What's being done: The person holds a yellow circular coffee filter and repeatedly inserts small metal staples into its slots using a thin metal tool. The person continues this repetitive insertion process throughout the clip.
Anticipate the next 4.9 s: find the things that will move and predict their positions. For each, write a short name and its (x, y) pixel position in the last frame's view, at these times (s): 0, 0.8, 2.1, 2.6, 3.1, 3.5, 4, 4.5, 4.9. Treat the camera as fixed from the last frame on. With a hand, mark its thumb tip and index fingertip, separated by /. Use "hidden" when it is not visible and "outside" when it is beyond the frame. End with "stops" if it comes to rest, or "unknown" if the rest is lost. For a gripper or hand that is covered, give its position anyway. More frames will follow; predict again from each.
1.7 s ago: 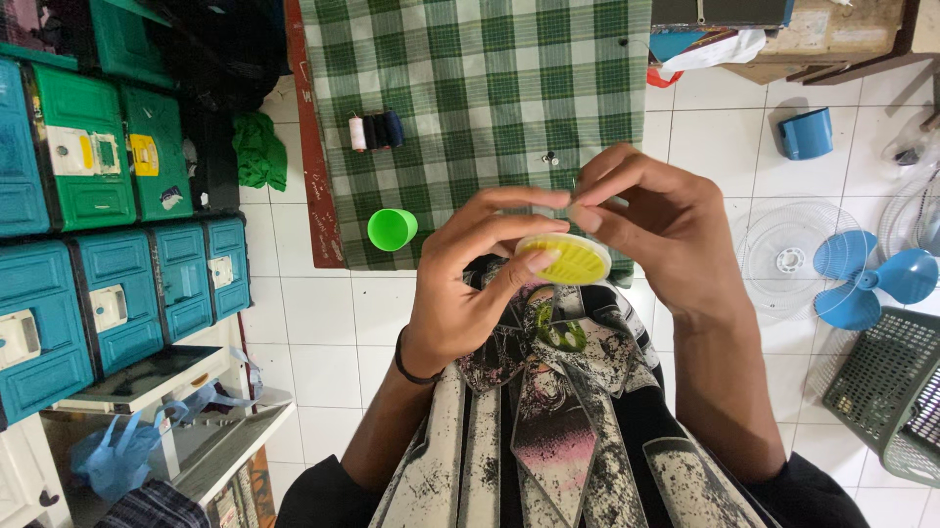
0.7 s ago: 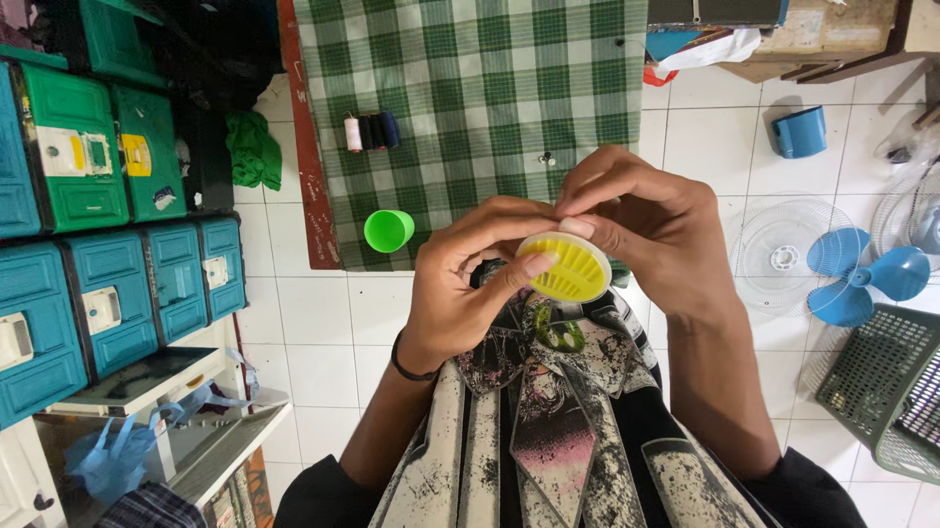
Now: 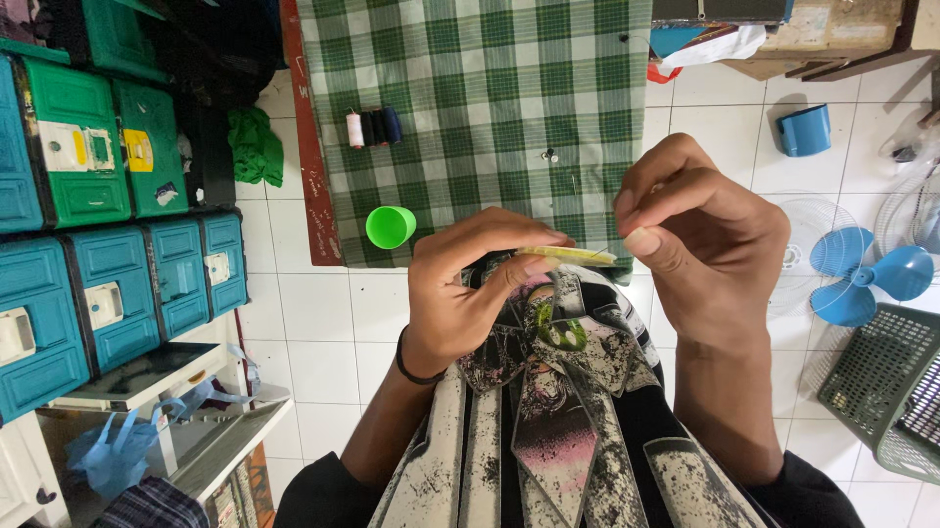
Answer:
round yellow needle case: (567, 255) (563, 256) (552, 235) (555, 230) (553, 226) (554, 228) (551, 233) stops
thin metal needle: (573, 182) (573, 182) (573, 182) (573, 182) (578, 167) (583, 155) (589, 139) (644, 97) (640, 121)
left hand: (550, 262)/(555, 232) (546, 253)/(552, 218) (531, 237)/(533, 204) (539, 227)/(540, 197) (536, 223)/(537, 193) (537, 226)/(538, 194) (532, 226)/(536, 199) (532, 231)/(537, 203) (533, 235)/(534, 205)
right hand: (619, 238)/(630, 233) (614, 224)/(624, 221) (630, 147)/(626, 144) (595, 185)/(596, 185) (580, 187)/(589, 182) (576, 190)/(588, 180) (577, 152)/(585, 151) (603, 129)/(621, 97) (606, 142)/(634, 109)

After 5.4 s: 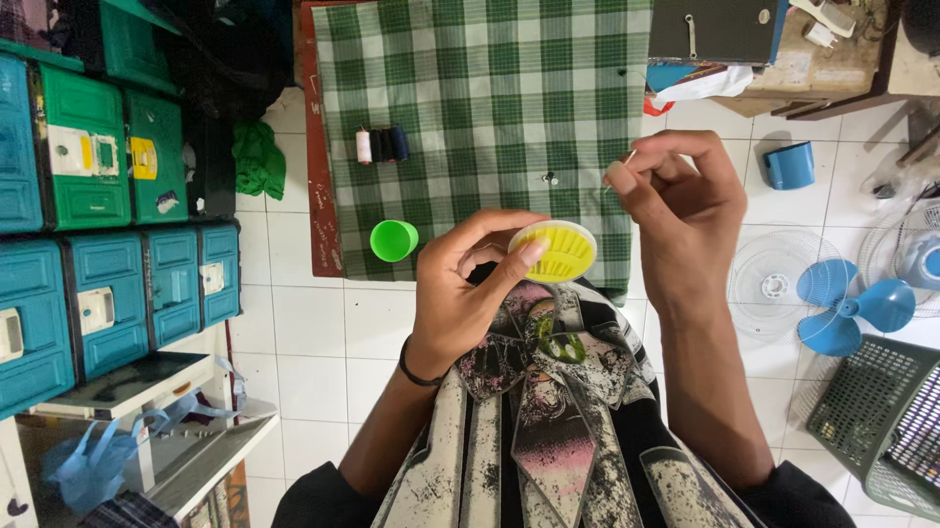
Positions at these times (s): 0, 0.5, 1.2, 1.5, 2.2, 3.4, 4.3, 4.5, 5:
round yellow needle case: (552, 251) (557, 253) (554, 250) (553, 250) (551, 251) (552, 253) (562, 232) (558, 230) (554, 226)
thin metal needle: (624, 163) (619, 189) (590, 201) (583, 211) (580, 220) hidden hidden hidden hidden
right hand: (617, 176)/(643, 156) (628, 191)/(658, 182) (596, 207)/(617, 197) (590, 215)/(607, 205) (586, 231)/(601, 222) (588, 239)/(602, 227) (648, 178)/(645, 178) (642, 154)/(643, 153) (599, 210)/(603, 196)

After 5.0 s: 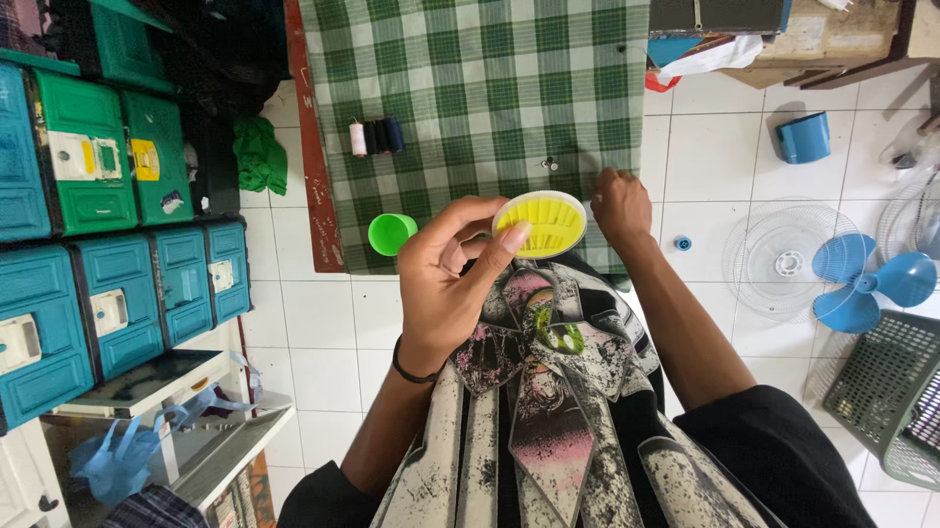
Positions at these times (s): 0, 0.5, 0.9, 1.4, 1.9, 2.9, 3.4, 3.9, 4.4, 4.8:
thin metal needle: hidden hidden (590, 169) (619, 135) (614, 173) (585, 187) (575, 199) (570, 203) hidden hidden
right hand: (596, 198)/(600, 184) (593, 196)/(596, 183) (589, 174)/(591, 161) (628, 134)/(636, 126) (624, 177)/(640, 165) (594, 191)/(606, 180) (584, 209)/(589, 194) (581, 216)/(585, 197) (583, 214)/(591, 198) (563, 217)/(566, 173)

